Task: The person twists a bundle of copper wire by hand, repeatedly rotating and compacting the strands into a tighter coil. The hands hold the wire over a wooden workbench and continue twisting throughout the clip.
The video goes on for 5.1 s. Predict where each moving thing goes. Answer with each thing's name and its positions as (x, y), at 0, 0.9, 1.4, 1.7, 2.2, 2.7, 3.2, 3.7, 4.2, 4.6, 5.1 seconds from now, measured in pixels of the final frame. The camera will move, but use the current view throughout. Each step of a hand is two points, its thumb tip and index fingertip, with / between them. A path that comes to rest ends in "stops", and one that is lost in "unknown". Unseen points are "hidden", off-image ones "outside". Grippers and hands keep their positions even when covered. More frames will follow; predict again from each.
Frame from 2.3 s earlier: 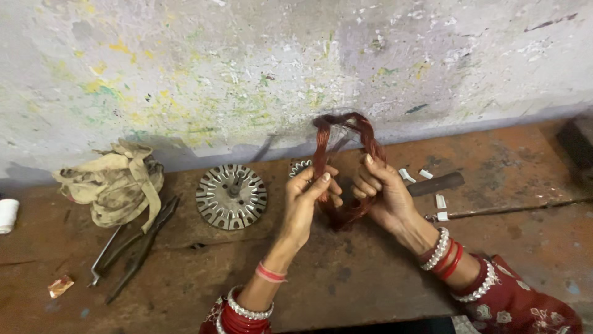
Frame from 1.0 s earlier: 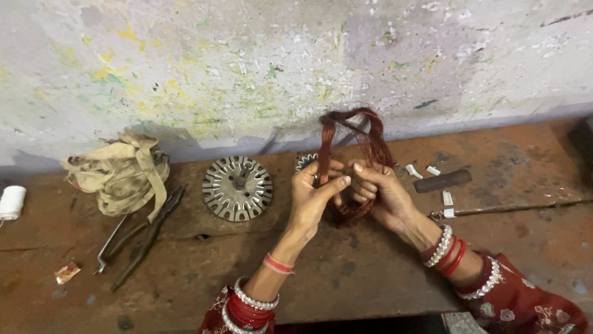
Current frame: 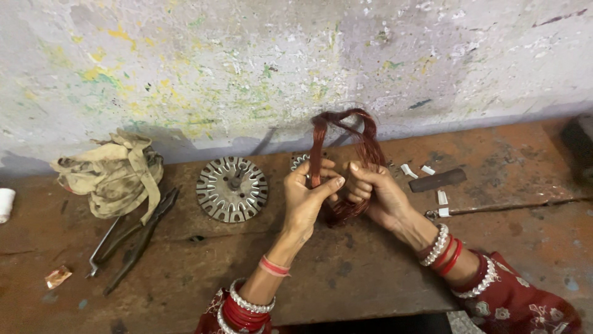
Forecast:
left hand: (340, 180)/(333, 164) (335, 177)/(332, 166) (329, 179)/(329, 168) (328, 180)/(329, 170) (336, 182)/(332, 169) (336, 182)/(330, 168) (335, 183)/(330, 168) (339, 186)/(334, 169) (314, 173)/(330, 169) (337, 176)/(341, 174) (348, 186)/(346, 183)
right hand: (354, 168)/(347, 169) (357, 163)/(344, 168) (362, 163)/(346, 164) (358, 166)/(345, 167) (351, 168)/(353, 178) (354, 167)/(349, 177) (355, 165)/(348, 171) (360, 160)/(352, 167) (362, 157)/(361, 171) (357, 161)/(354, 169) (352, 165)/(347, 174)

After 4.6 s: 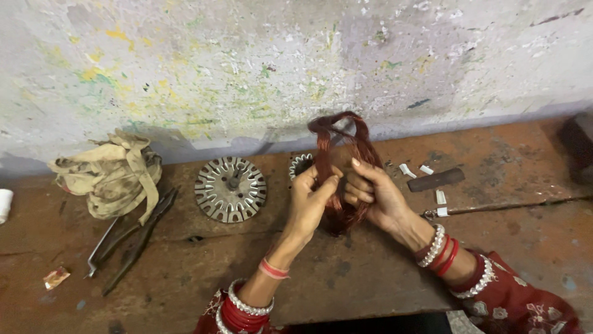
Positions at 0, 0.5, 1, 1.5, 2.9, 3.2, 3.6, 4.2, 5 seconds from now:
left hand: (336, 177)/(340, 174) (347, 186)/(346, 184) (346, 193)/(347, 185) (343, 188)/(346, 186) (335, 179)/(339, 178) (346, 190)/(341, 176) (345, 190)/(339, 177) (339, 185)/(335, 178) (342, 184)/(342, 182)
right hand: (356, 161)/(354, 169) (351, 166)/(346, 174) (368, 154)/(361, 155) (361, 160)/(343, 160) (356, 161)/(352, 171) (354, 160)/(358, 174) (356, 160)/(350, 169) (357, 164)/(347, 173) (350, 166)/(356, 180)

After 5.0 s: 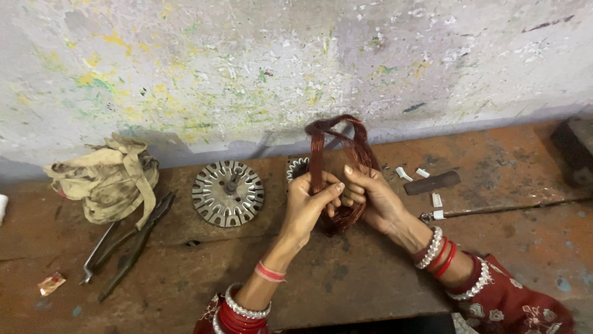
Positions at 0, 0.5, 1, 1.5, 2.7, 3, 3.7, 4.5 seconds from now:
left hand: (340, 185)/(340, 183) (333, 179)/(337, 181) (330, 177)/(336, 181) (341, 186)/(338, 186) (346, 193)/(346, 180) (325, 181)/(331, 180) (334, 183)/(334, 180) (344, 185)/(342, 184)
right hand: (348, 168)/(354, 181) (347, 168)/(353, 181) (356, 161)/(354, 175) (354, 160)/(356, 178) (339, 180)/(334, 184) (354, 163)/(349, 174) (355, 160)/(364, 177) (350, 165)/(352, 183)

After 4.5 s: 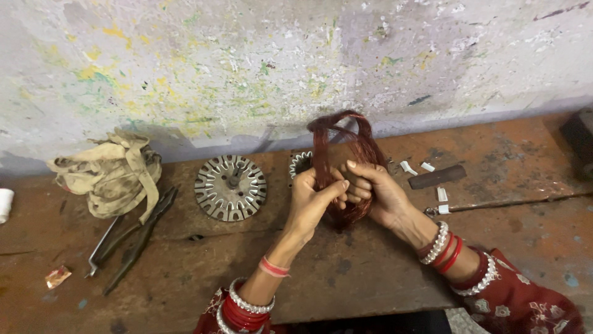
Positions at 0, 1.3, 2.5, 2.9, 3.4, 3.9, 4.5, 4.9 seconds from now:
left hand: (345, 182)/(344, 181) (344, 184)/(341, 179) (327, 176)/(328, 174) (318, 175)/(330, 176) (328, 179)/(320, 165) (331, 178)/(331, 168) (347, 184)/(344, 161) (342, 185)/(339, 157)
right hand: (352, 161)/(353, 179) (355, 157)/(368, 175) (345, 170)/(335, 170) (352, 164)/(343, 171) (362, 156)/(354, 167) (354, 160)/(359, 173) (348, 167)/(355, 179) (350, 163)/(360, 177)

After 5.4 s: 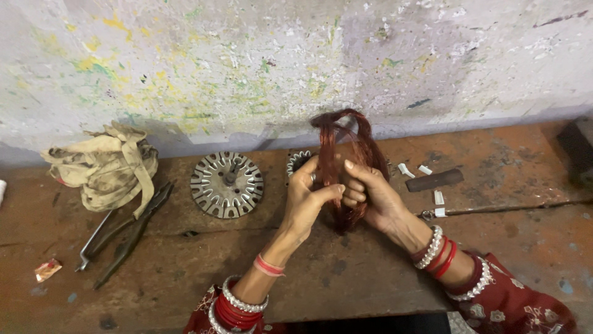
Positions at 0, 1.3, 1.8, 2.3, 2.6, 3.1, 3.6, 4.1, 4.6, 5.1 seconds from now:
left hand: (341, 188)/(339, 158) (348, 189)/(353, 179) (332, 178)/(333, 170) (335, 179)/(337, 169) (340, 181)/(332, 164) (339, 181)/(330, 162) (342, 184)/(333, 163) (334, 178)/(333, 167) (336, 179)/(331, 170) (341, 184)/(333, 170)
right hand: (350, 163)/(354, 175) (360, 155)/(354, 156) (356, 158)/(346, 165) (359, 154)/(349, 160) (345, 164)/(349, 173) (348, 164)/(350, 175) (340, 166)/(341, 173) (351, 159)/(350, 174) (345, 164)/(349, 174) (347, 164)/(344, 171)

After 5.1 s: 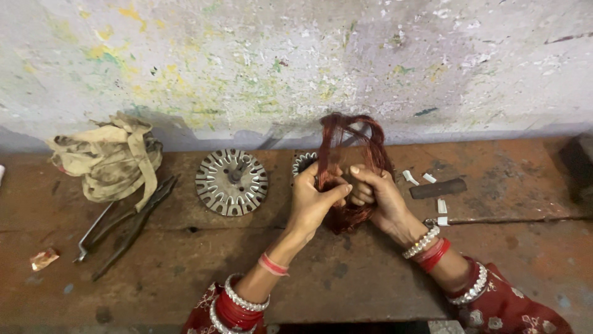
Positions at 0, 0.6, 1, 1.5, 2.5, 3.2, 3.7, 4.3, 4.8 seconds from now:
left hand: (348, 187)/(341, 173) (348, 186)/(340, 171) (348, 185)/(341, 172) (345, 185)/(340, 173) (333, 178)/(340, 173) (339, 173)/(339, 171) (340, 178)/(339, 169) stops
right hand: (355, 168)/(352, 174) (354, 167)/(357, 174) (356, 165)/(357, 178) (357, 169)/(358, 174) (363, 164)/(361, 177) (366, 159)/(361, 176) (358, 164)/(369, 183) (358, 167)/(346, 174) (358, 167)/(357, 178)

